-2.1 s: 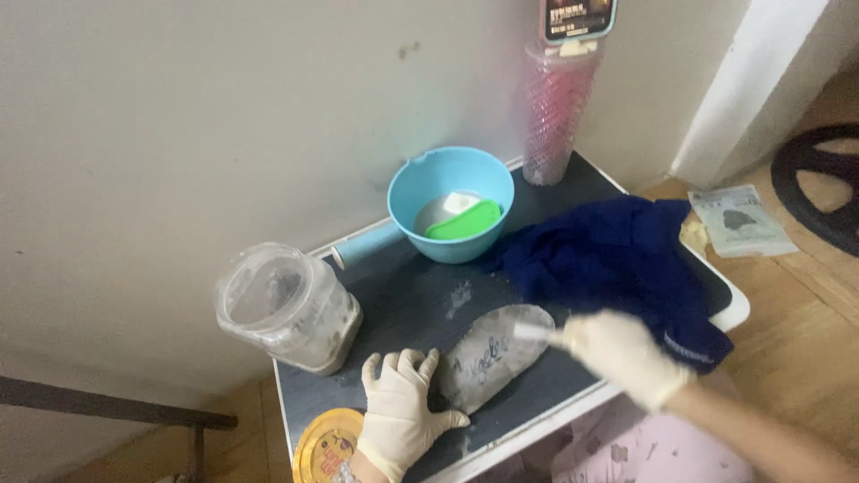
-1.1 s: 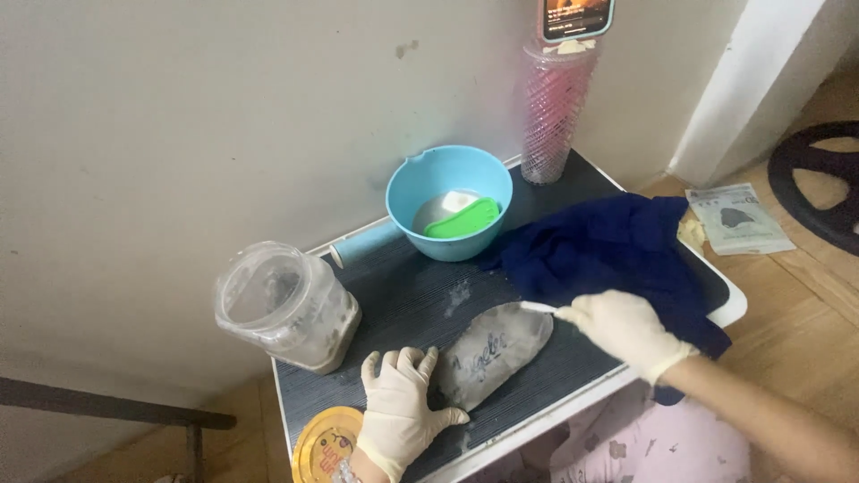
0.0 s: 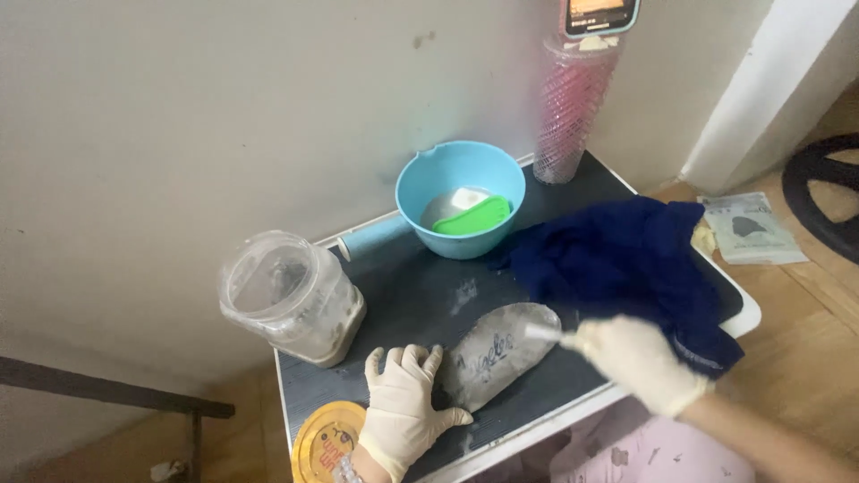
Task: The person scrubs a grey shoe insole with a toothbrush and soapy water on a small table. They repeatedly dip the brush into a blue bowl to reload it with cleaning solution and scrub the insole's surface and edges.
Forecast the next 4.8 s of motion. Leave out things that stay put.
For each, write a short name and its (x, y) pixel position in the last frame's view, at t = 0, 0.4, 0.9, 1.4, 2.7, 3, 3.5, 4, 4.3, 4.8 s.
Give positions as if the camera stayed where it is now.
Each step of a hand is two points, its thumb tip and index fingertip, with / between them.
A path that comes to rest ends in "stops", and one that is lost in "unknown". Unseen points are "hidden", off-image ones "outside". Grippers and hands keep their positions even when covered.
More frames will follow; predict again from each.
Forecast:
white toothbrush: (561, 338) (565, 325) (563, 329) (563, 323) (559, 323) (555, 347) (538, 308) (441, 206) (446, 190) (573, 333)
right hand: (578, 343)/(578, 341) (560, 338)/(599, 346) (582, 342)/(538, 324) (571, 333)/(602, 342) (578, 330)/(583, 330) (571, 351)/(575, 349) (552, 312)/(558, 311) (449, 199)/(461, 191) (456, 194)/(478, 193) (582, 334)/(612, 353)

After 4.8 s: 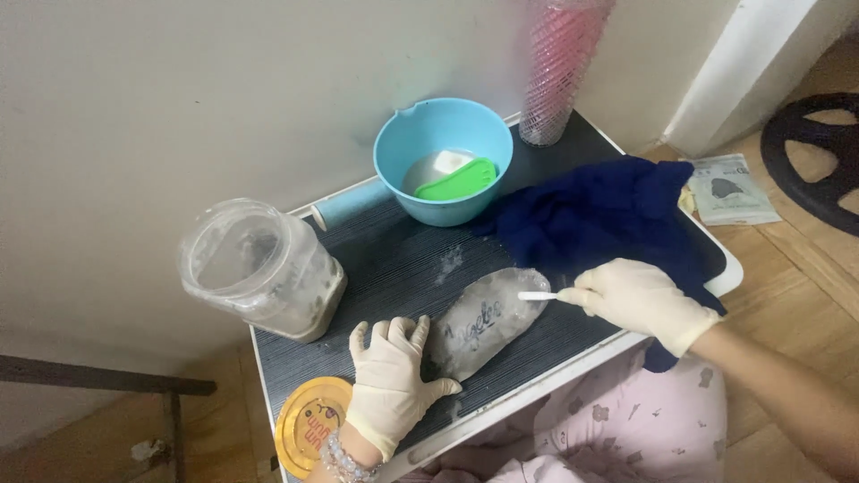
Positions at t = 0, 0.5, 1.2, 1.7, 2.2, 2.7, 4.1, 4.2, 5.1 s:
white toothbrush: (556, 297) (557, 291) (548, 319) (551, 317) (549, 322) (548, 320) (551, 298) (545, 325) (547, 309)
right hand: (565, 297)/(593, 316) (565, 293)/(588, 308) (554, 319)/(581, 332) (560, 319)/(584, 328) (559, 323)/(586, 335) (562, 324)/(587, 336) (583, 305)/(528, 289) (575, 323)/(552, 311) (577, 311)/(536, 302)

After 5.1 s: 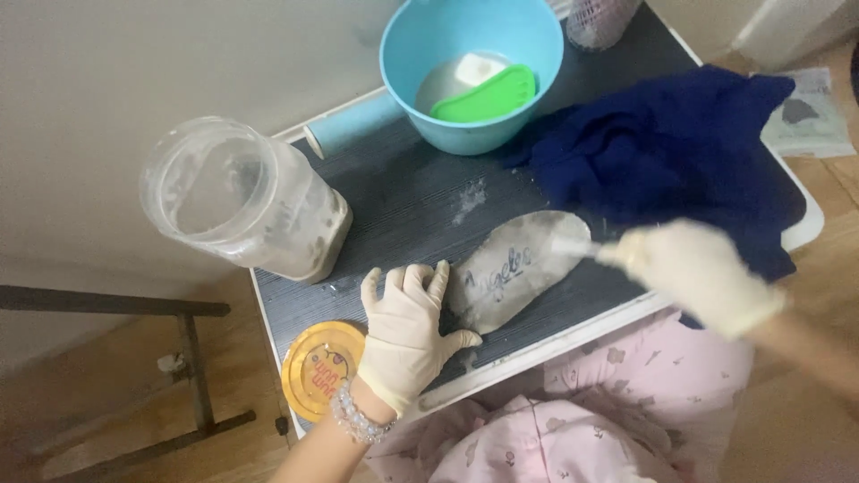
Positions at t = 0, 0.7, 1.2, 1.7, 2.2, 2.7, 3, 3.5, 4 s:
white toothbrush: (595, 251) (597, 226) (571, 231) (527, 237) (528, 231) (530, 226) (580, 222) (580, 225) (565, 225)
right hand: (632, 256)/(582, 243) (615, 238)/(607, 244) (579, 233)/(606, 247) (532, 234)/(569, 247) (539, 222)/(555, 237) (535, 224)/(570, 232) (587, 222)/(628, 243) (588, 225)/(623, 245) (569, 226)/(604, 242)

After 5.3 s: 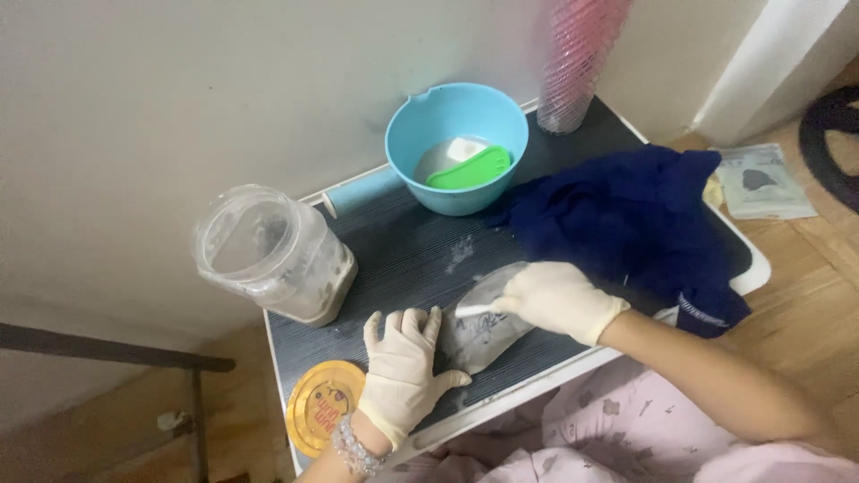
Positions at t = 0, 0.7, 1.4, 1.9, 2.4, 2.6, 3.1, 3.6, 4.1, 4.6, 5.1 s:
white toothbrush: (490, 309) (527, 310) (471, 298) (480, 283) (485, 280) (486, 284) (498, 277) (509, 295) (529, 325) (537, 322) (541, 317)
right hand: (509, 309)/(500, 311) (537, 307)/(555, 319) (475, 288)/(496, 291) (484, 277)/(512, 276) (491, 275)/(518, 274) (492, 279)/(519, 277) (507, 271)/(537, 270) (512, 294)/(544, 295) (538, 319)/(582, 320) (543, 317)/(584, 324) (551, 312)/(589, 321)

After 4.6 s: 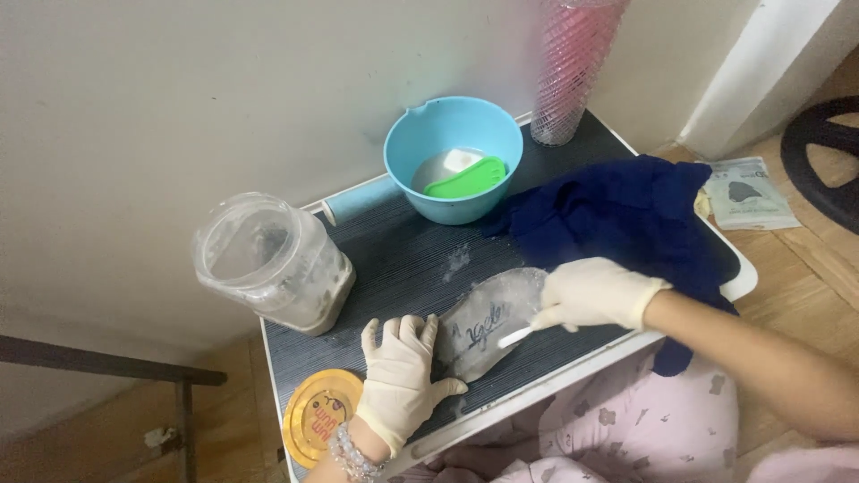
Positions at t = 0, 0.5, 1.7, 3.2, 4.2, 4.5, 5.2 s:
white toothbrush: (529, 329) (533, 324) (537, 343) (543, 280) (483, 289) (457, 319) (447, 329)
grey shoe insole with lettering: (482, 326) (474, 334) (474, 330) (471, 329) (473, 336) (471, 340) (465, 347)
left hand: (465, 391)/(433, 318) (457, 398)/(425, 329) (456, 391)/(424, 322) (455, 390)/(423, 321) (454, 399)/(422, 326) (454, 400)/(423, 325) (392, 383)/(388, 372)
right hand: (535, 324)/(574, 331) (542, 319)/(580, 328) (554, 347)/(578, 346) (544, 286)/(585, 305) (486, 280)/(509, 279) (459, 310)/(482, 305) (457, 322)/(474, 311)

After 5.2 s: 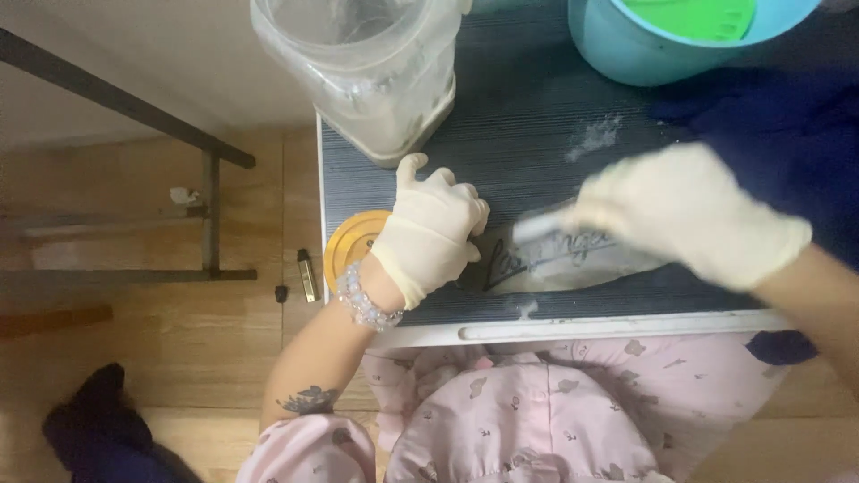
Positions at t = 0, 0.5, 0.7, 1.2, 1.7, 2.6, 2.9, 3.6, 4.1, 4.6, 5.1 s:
white toothbrush: (560, 219) (556, 234) (555, 273) (553, 274) (664, 274) (694, 283) (758, 70) outside (715, 147) (657, 224) (689, 211)
grey shoe insole with lettering: (574, 250) (575, 255) (566, 251) (563, 248) (475, 235) (520, 220) (563, 190) (570, 194) (562, 204) (558, 209) (561, 199)
left hand: (465, 250)/(468, 238) (468, 245)/(470, 237) (468, 246)/(468, 235) (474, 244)/(466, 234) (401, 292)/(391, 293) (467, 244)/(532, 156) (561, 237)/(532, 140) (535, 249)/(535, 142) (528, 263)/(529, 154) (520, 267)/(536, 156) (529, 256)/(582, 218)
right hand: (582, 217)/(603, 211) (567, 240)/(566, 241) (572, 271)/(588, 267) (572, 276)/(576, 271) (689, 299)/(681, 260) (695, 316)/(712, 282) (786, 94)/(784, 62) outside (740, 148)/(768, 149) (675, 225)/(689, 231) (701, 212)/(718, 218)

